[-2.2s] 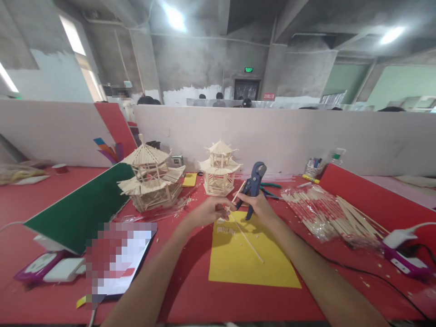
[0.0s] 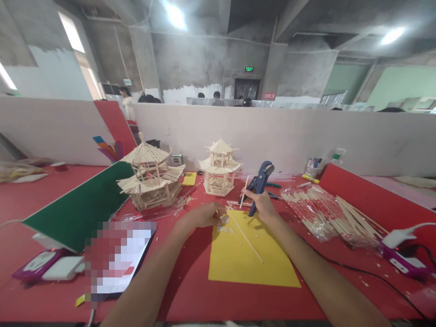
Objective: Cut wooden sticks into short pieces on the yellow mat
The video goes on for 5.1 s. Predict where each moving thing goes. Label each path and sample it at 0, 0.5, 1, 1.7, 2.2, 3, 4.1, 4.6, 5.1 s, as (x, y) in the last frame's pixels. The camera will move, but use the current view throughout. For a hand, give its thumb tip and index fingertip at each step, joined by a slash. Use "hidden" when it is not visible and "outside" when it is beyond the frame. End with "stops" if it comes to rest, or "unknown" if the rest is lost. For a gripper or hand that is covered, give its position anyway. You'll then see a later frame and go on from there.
dark blue cutting pliers: (260, 183) (260, 184) (259, 184) (259, 185) (255, 186) stops
thin wooden stick: (244, 192) (243, 192) (243, 193) (243, 193) (237, 194) stops
left hand: (220, 225)/(225, 220) (228, 224)/(227, 222) (223, 225)/(228, 221) (225, 213)/(229, 208) (233, 207)/(232, 204) (236, 209)/(232, 209) (236, 211)/(233, 211) (236, 212)/(233, 210) (236, 212)/(232, 207)
right hand: (243, 189)/(247, 189) (242, 190)/(246, 189) (242, 190)/(246, 190) (242, 190)/(246, 191) (237, 193)/(240, 193) stops

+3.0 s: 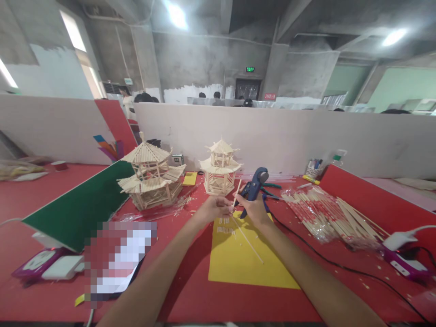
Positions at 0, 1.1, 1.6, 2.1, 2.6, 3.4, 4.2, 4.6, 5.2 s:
dark blue cutting pliers: (254, 188) (254, 189) (253, 189) (252, 188) (245, 191) (236, 207) stops
thin wooden stick: (236, 195) (235, 195) (235, 195) (236, 195) (222, 181) (227, 192) stops
left hand: (236, 209)/(232, 209) (237, 211)/(233, 212) (236, 212)/(233, 210) (236, 212)/(232, 207) (223, 199)/(217, 193) (227, 210)/(218, 197) (225, 212)/(218, 200) stops
right hand: (237, 194)/(240, 194) (235, 195)/(239, 194) (235, 195)/(239, 193) (235, 194)/(239, 193) (243, 196)/(243, 201) (234, 213)/(239, 216) (233, 216)/(239, 217) (231, 214)/(241, 220) (231, 215)/(237, 214)

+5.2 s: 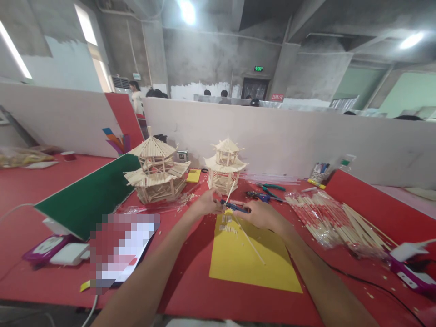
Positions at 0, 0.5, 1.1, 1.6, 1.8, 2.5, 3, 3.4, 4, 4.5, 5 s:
dark blue cutting pliers: (236, 207) (242, 204) (240, 204) (235, 206) (233, 205) (231, 202) (252, 192) (258, 187) (265, 186) stops
thin wooden stick: (230, 193) (232, 191) (232, 190) (229, 191) (229, 190) (229, 185) (230, 183) (243, 196) (249, 193) stops
left hand: (226, 210)/(222, 198) (221, 214)/(219, 214) (214, 202)/(225, 193) (227, 209)/(234, 199) (225, 208)/(233, 198) (225, 204)/(232, 196) (227, 200)/(232, 198) (229, 214)/(238, 205) (222, 211)/(221, 215) (225, 224)/(225, 222) (230, 224)/(228, 220)
right hand: (234, 214)/(239, 214) (240, 209)/(251, 214) (238, 210)/(248, 215) (234, 212)/(241, 217) (233, 209)/(242, 217) (230, 207)/(238, 215) (243, 198)/(245, 202) (242, 193)/(246, 194) (247, 190)/(252, 188) stops

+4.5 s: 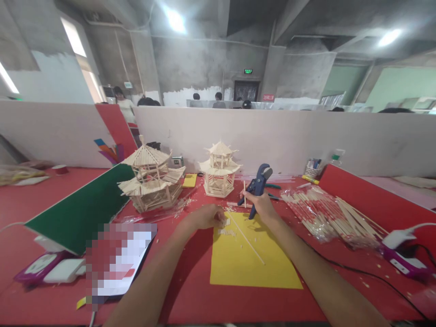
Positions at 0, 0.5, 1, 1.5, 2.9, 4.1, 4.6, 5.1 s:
dark blue cutting pliers: (259, 186) (259, 186) (258, 186) (257, 187) (254, 189) (248, 191) stops
thin wooden stick: (245, 194) (245, 194) (245, 194) (242, 195) (239, 197) (235, 197) stops
left hand: (223, 227)/(224, 224) (228, 227)/(226, 223) (227, 220)/(227, 218) (224, 219)/(226, 218) (233, 205)/(232, 204) (235, 210)/(232, 210) (235, 211)/(232, 213) (233, 213)/(230, 214)
right hand: (243, 191)/(247, 190) (243, 190)/(246, 191) (242, 191)/(247, 190) (240, 193)/(244, 191) (237, 196)/(241, 193) (234, 199)/(237, 199) stops

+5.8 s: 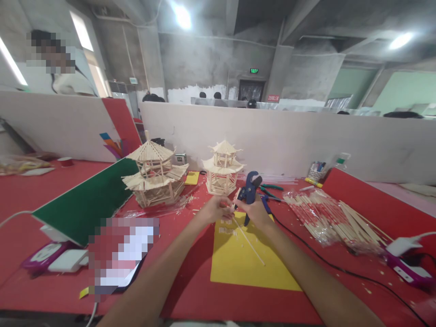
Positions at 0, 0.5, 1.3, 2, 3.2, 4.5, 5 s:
dark blue cutting pliers: (250, 193) (252, 192) (244, 195) (235, 205) (241, 201) (229, 206) (228, 204)
thin wooden stick: (236, 198) (237, 197) (223, 185) (228, 194) (233, 192) (225, 193) (225, 192)
left hand: (239, 210)/(233, 210) (239, 211)/(233, 212) (227, 200)/(221, 201) (230, 211)/(223, 211) (222, 213)/(217, 219) (222, 209)/(230, 200) (223, 207)/(231, 198)
right hand: (235, 199)/(239, 198) (236, 198)/(240, 197) (242, 199)/(244, 202) (233, 210)/(235, 209) (237, 205)/(248, 214) (228, 211)/(232, 212) (226, 210)/(234, 213)

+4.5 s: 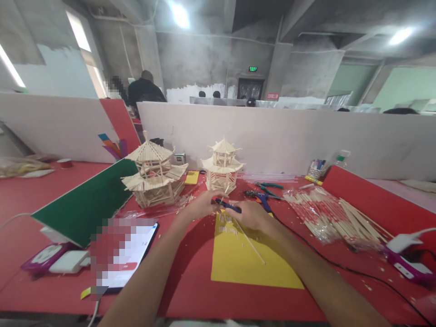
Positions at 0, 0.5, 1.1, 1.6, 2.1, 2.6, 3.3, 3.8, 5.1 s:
dark blue cutting pliers: (229, 205) (227, 204) (248, 192) (250, 187) (253, 186) (252, 187) stops
thin wooden stick: (225, 193) (225, 191) (223, 186) (238, 203) (242, 200) stops
left hand: (222, 208)/(230, 199) (223, 206)/(230, 197) (226, 202)/(228, 198) (228, 213)/(228, 209) (220, 213)/(220, 215) (224, 224)/(226, 221) (220, 221)/(235, 221) (221, 222)/(236, 223) (214, 213)/(219, 213)
right hand: (228, 210)/(232, 211) (226, 210)/(234, 212) (240, 200)/(243, 201) (240, 195)/(244, 195) (245, 194)/(247, 192) stops

